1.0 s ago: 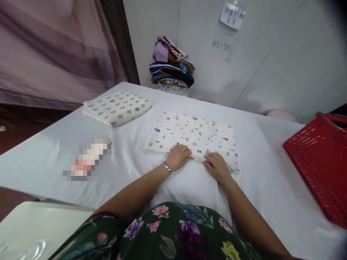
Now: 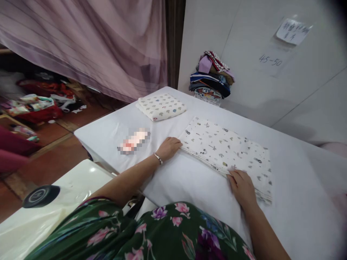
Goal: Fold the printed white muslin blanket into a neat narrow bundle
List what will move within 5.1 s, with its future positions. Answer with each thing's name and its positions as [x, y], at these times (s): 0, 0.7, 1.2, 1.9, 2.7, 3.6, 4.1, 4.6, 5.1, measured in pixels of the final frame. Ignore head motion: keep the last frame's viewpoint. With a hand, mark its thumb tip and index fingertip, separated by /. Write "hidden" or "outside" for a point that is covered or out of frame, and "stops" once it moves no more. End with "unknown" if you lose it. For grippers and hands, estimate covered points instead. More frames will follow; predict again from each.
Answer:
printed white muslin blanket: [225, 152] [225, 148] [219, 145] [218, 145] [218, 145] [218, 144] [219, 146] [225, 152] [224, 152]
left hand: [180, 146]/[184, 146] [186, 149]/[191, 145] [200, 158]/[202, 149] [200, 158]/[202, 149] [200, 158]/[202, 150] [200, 158]/[203, 150] [200, 158]/[202, 151] [181, 144]/[180, 140] [175, 140]/[172, 145]
right hand: [229, 176]/[228, 172] [227, 173]/[225, 172] [259, 190]/[255, 184] [270, 195]/[264, 190] [270, 195]/[264, 195] [268, 196]/[267, 197] [269, 201]/[266, 201] [238, 193]/[242, 176] [238, 195]/[241, 178]

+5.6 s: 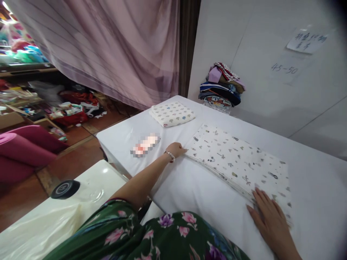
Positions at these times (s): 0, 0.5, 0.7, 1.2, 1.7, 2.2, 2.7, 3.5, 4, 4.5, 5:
printed white muslin blanket: [235, 162] [237, 161] [237, 161] [235, 161] [232, 159] [232, 160] [231, 157] [223, 155] [222, 153] [221, 154] [227, 154]
right hand: [251, 210]/[254, 191] [251, 209]/[254, 191] [251, 209]/[254, 191] [250, 208]/[252, 191] [249, 204]/[251, 188] [248, 199]/[247, 184] [200, 153]/[201, 145] [227, 140]/[231, 136] [238, 144]/[243, 139] [262, 156]/[271, 154] [271, 171]/[277, 168]

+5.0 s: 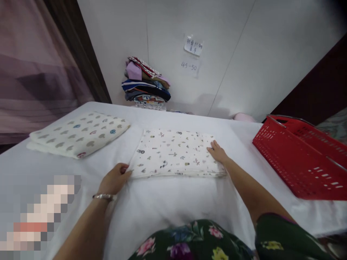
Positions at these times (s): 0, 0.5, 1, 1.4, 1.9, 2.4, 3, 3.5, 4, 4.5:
left hand: [131, 171]/[128, 169] [134, 170]/[128, 166] [180, 173]/[180, 170] [181, 170]/[180, 171] [181, 172]/[179, 173] [180, 176]/[181, 171] [179, 176]/[180, 171] [177, 174]/[176, 170] [172, 172]/[175, 174] [166, 173]/[171, 172]
right hand: [209, 147]/[211, 142] [211, 179]/[207, 171] [201, 174]/[196, 170] [202, 171]/[197, 169] [201, 173]/[197, 171] [200, 174]/[197, 170] [201, 173]/[198, 170] [201, 174]/[198, 171] stops

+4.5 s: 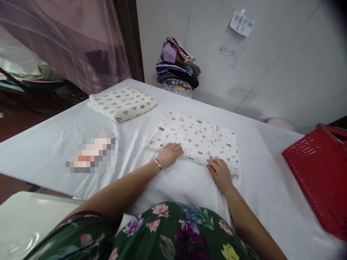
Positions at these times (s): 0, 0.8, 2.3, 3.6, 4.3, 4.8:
left hand: [178, 153]/[183, 154] [164, 149]/[169, 150] [182, 161]/[184, 149] stops
right hand: [209, 165]/[207, 161] [210, 165]/[206, 161] [237, 173]/[231, 169] [241, 167]/[239, 170] [231, 169]/[237, 174] [234, 169]/[240, 172]

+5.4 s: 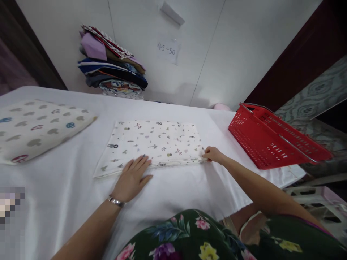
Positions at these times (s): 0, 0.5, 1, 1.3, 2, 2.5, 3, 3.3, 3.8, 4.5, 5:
left hand: [151, 175]/[152, 161] [135, 166]/[135, 167] [112, 164]/[110, 156] [110, 167]/[106, 159] [131, 138]/[124, 131] [130, 138]/[123, 131] [157, 128]/[151, 122] unknown
right hand: [202, 157]/[205, 154] [202, 157]/[205, 157] [190, 154]/[190, 144] [183, 156]/[184, 147] [177, 142]/[179, 134] [177, 129]/[182, 124] [176, 130]/[181, 125] [167, 127]/[171, 121] [160, 127]/[163, 121] [182, 130]/[185, 125] [182, 138]/[183, 130]

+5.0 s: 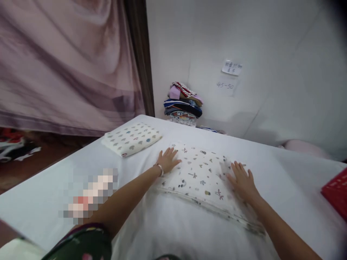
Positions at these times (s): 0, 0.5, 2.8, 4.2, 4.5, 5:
printed white muslin blanket: [203, 179] [205, 182] [212, 199] [213, 195] [213, 196] [205, 192]
left hand: [179, 161]/[176, 152] [159, 174]/[156, 166] [166, 181]/[164, 174] [167, 156]/[170, 156] [168, 159]/[172, 154] [169, 151]/[170, 149]
right hand: [228, 175]/[231, 165] [251, 197]/[257, 190] [264, 217]/[266, 195] [202, 210]/[201, 192] [201, 210]/[201, 192] [199, 208]/[200, 190]

